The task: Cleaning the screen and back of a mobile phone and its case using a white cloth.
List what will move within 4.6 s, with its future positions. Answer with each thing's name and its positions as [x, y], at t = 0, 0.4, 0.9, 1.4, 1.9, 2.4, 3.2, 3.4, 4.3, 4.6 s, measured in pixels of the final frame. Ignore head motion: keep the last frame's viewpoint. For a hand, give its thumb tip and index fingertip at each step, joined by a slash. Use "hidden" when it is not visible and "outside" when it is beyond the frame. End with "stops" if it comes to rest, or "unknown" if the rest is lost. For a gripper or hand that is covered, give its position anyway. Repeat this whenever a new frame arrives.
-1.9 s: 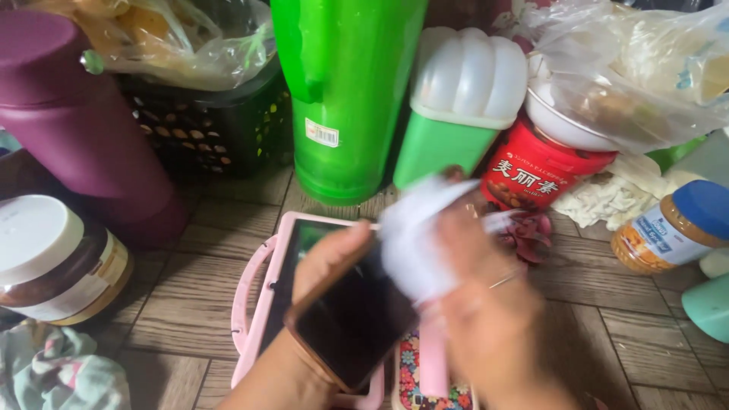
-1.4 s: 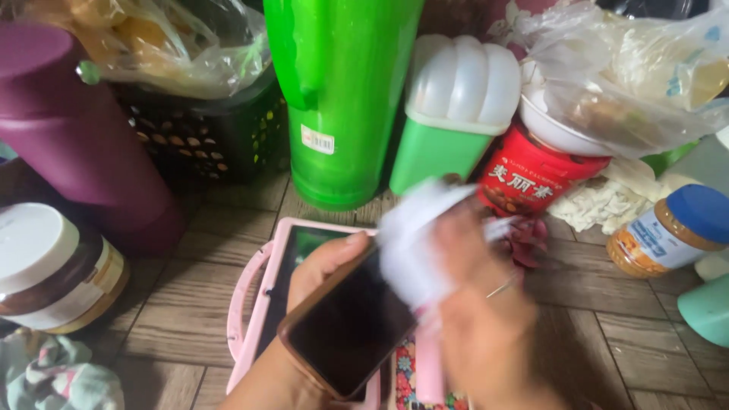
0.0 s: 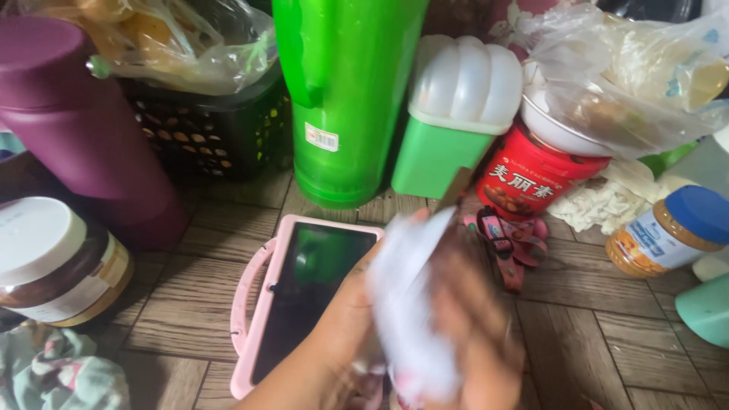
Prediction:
smartphone in translucent brown case: [419, 273] [439, 306] [444, 309] [414, 276] [383, 244] [389, 249] [426, 301] [408, 264] [401, 271] [412, 285]
white cloth with pink print: [410, 305] [509, 242] [527, 233] [451, 270] [411, 310] [389, 317] [471, 244] [354, 319] [376, 291] [465, 230]
left hand: [399, 249]/[428, 220] [436, 263]/[442, 228] [431, 279]/[428, 218] [376, 227]/[422, 235] [340, 203]/[401, 208] [352, 209]/[409, 223] [394, 245]/[432, 273] [367, 230]/[402, 255] [364, 238]/[403, 256] [379, 238]/[420, 257]
right hand: [435, 315]/[442, 267] [505, 262]/[504, 220] [521, 256]/[534, 208] [464, 291]/[456, 242] [423, 330]/[407, 283] [406, 333]/[394, 286] [474, 273]/[476, 220] [402, 340]/[386, 286] [413, 323]/[412, 260] [460, 276]/[461, 215]

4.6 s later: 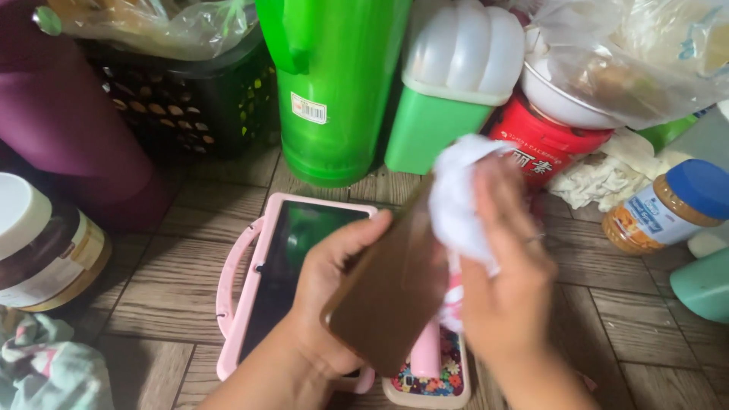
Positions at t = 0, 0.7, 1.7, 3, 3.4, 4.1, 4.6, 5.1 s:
smartphone in translucent brown case: [404, 264] [401, 253] [394, 241] [394, 254] [391, 244] [396, 208] [391, 208] [388, 210]
white cloth with pink print: [461, 205] [385, 261] [422, 207] [413, 228] [430, 189] [432, 166] [405, 165] [364, 198]
left hand: [370, 215]/[413, 235] [364, 213]/[401, 232] [355, 198]/[398, 213] [367, 201]/[423, 209] [354, 195]/[409, 207] [366, 158]/[412, 175] [356, 172]/[404, 171] [346, 182]/[399, 177]
right hand: [455, 253]/[458, 188] [408, 292]/[401, 240] [422, 265]/[422, 206] [421, 275]/[432, 222] [438, 239]/[442, 185] [431, 192]/[444, 140] [416, 203]/[434, 152] [394, 233]/[396, 180]

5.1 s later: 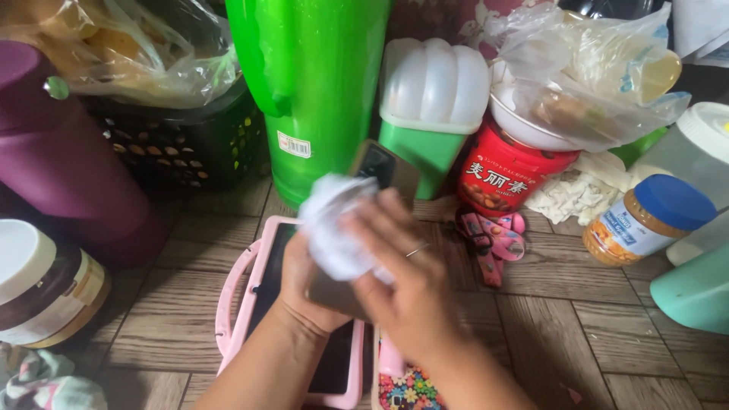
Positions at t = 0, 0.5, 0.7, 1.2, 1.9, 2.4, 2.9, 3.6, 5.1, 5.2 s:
smartphone in translucent brown case: [364, 233] [357, 228] [364, 240] [378, 249] [340, 219] [366, 239] [366, 249] [372, 247] [387, 250] [369, 250]
white cloth with pink print: [337, 225] [308, 252] [360, 211] [385, 202] [271, 293] [442, 211] [418, 242] [424, 221] [418, 205] [357, 249]
left hand: [324, 210]/[373, 202] [311, 214]/[350, 207] [319, 217]/[365, 205] [334, 218]/[389, 212] [289, 221]/[348, 208] [338, 214]/[370, 224] [365, 237]/[377, 219] [333, 219]/[366, 207] [348, 221]/[392, 233] [336, 221]/[379, 228]
right hand: [367, 255]/[364, 208] [333, 287]/[330, 228] [364, 255]/[369, 201] [391, 242]/[396, 189] [301, 327]/[288, 268] [455, 229]/[458, 190] [424, 253]/[426, 215] [440, 237]/[437, 196] [412, 246]/[409, 198] [379, 271]/[368, 225]

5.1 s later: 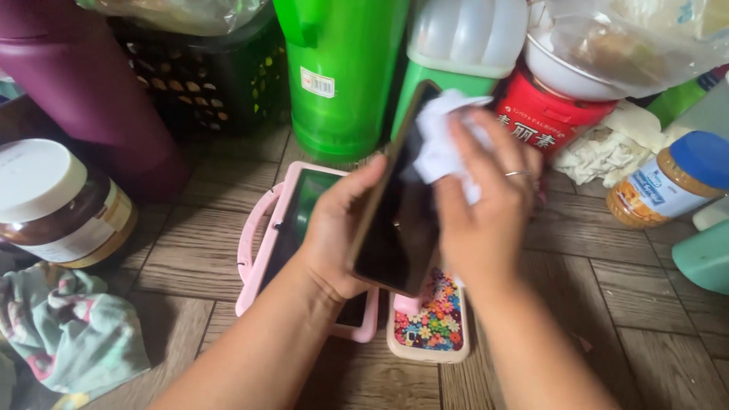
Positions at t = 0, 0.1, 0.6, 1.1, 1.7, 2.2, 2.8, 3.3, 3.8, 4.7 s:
smartphone in translucent brown case: [410, 188] [392, 187] [393, 199] [380, 198] [387, 207] [375, 184] [388, 196] [389, 201] [393, 210] [375, 192]
white cloth with pink print: [448, 139] [381, 181] [382, 189] [375, 195] [427, 165] [424, 167] [461, 161] [445, 157] [440, 156] [358, 210]
left hand: [372, 156]/[416, 172] [359, 155]/[403, 165] [365, 162]/[404, 174] [359, 157]/[394, 171] [361, 156]/[399, 178] [338, 146]/[388, 160] [353, 155]/[395, 172] [357, 157]/[400, 174] [370, 161]/[405, 189] [349, 151]/[384, 169]
right hand: [437, 184]/[440, 129] [402, 207]/[395, 154] [405, 210]/[393, 165] [394, 222]/[381, 173] [425, 201]/[422, 153] [424, 199]/[421, 154] [448, 189]/[450, 143] [433, 192]/[430, 146] [426, 191]/[429, 146] [377, 237]/[361, 189]

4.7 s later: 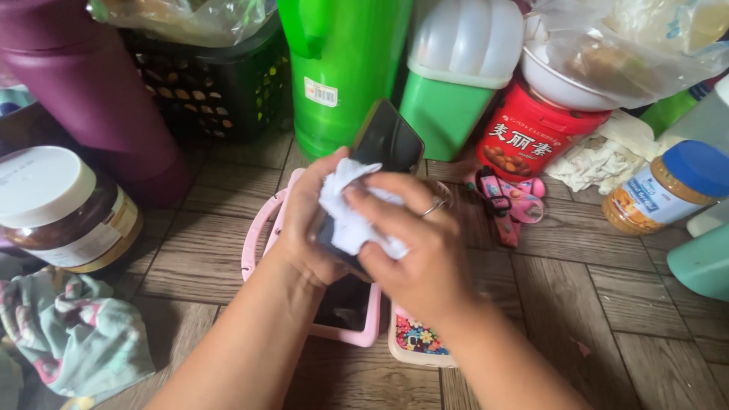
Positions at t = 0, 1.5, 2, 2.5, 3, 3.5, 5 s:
smartphone in translucent brown case: [370, 191] [355, 179] [377, 189] [376, 190] [374, 194] [372, 191] [358, 184]
white cloth with pink print: [353, 208] [334, 226] [354, 221] [341, 225] [342, 223] [362, 206] [375, 199]
left hand: [344, 151]/[379, 168] [316, 146]/[354, 155] [341, 158]/[374, 170] [331, 163]/[365, 177] [333, 161]/[366, 173] [335, 159]/[374, 170] [324, 150]/[373, 158]
right hand: [372, 235]/[356, 188] [357, 254]/[333, 209] [376, 246]/[350, 203] [365, 252]/[340, 205] [365, 249]/[341, 204] [379, 235]/[360, 190] [386, 223]/[370, 180]

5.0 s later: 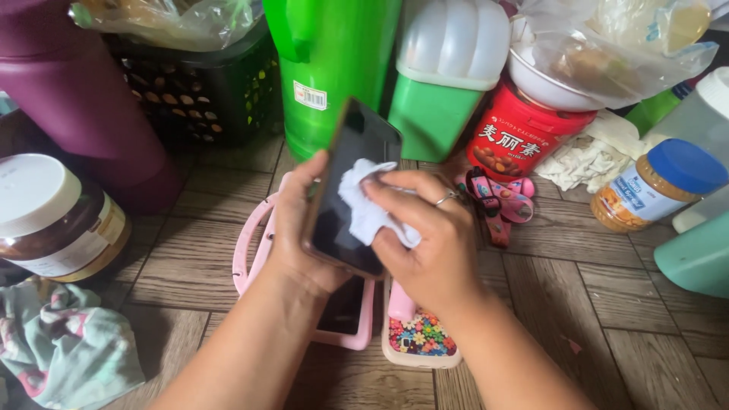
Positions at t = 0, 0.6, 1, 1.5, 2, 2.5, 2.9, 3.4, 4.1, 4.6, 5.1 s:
smartphone in translucent brown case: [354, 188] [357, 194] [363, 198] [377, 201] [378, 203] [383, 210] [377, 203] [373, 205] [372, 217] [367, 215] [368, 209]
white cloth with pink print: [371, 203] [370, 200] [355, 210] [385, 187] [406, 180] [409, 177] [387, 185] [379, 194] [440, 164] [443, 164] [422, 171]
left hand: [320, 154]/[369, 161] [323, 156]/[370, 165] [331, 160]/[371, 170] [343, 159]/[382, 171] [347, 158]/[384, 175] [356, 162]/[392, 176] [348, 164]/[384, 177] [347, 153]/[388, 172] [353, 152]/[403, 179] [347, 154]/[400, 181] [335, 155]/[389, 173]
right hand: [382, 226]/[366, 184] [380, 225]/[364, 180] [373, 234]/[356, 191] [394, 219]/[382, 175] [407, 212]/[400, 164] [409, 210]/[402, 162] [397, 216]/[390, 168] [390, 229]/[384, 177] [432, 194]/[436, 143] [435, 192]/[438, 146] [419, 198]/[418, 155]

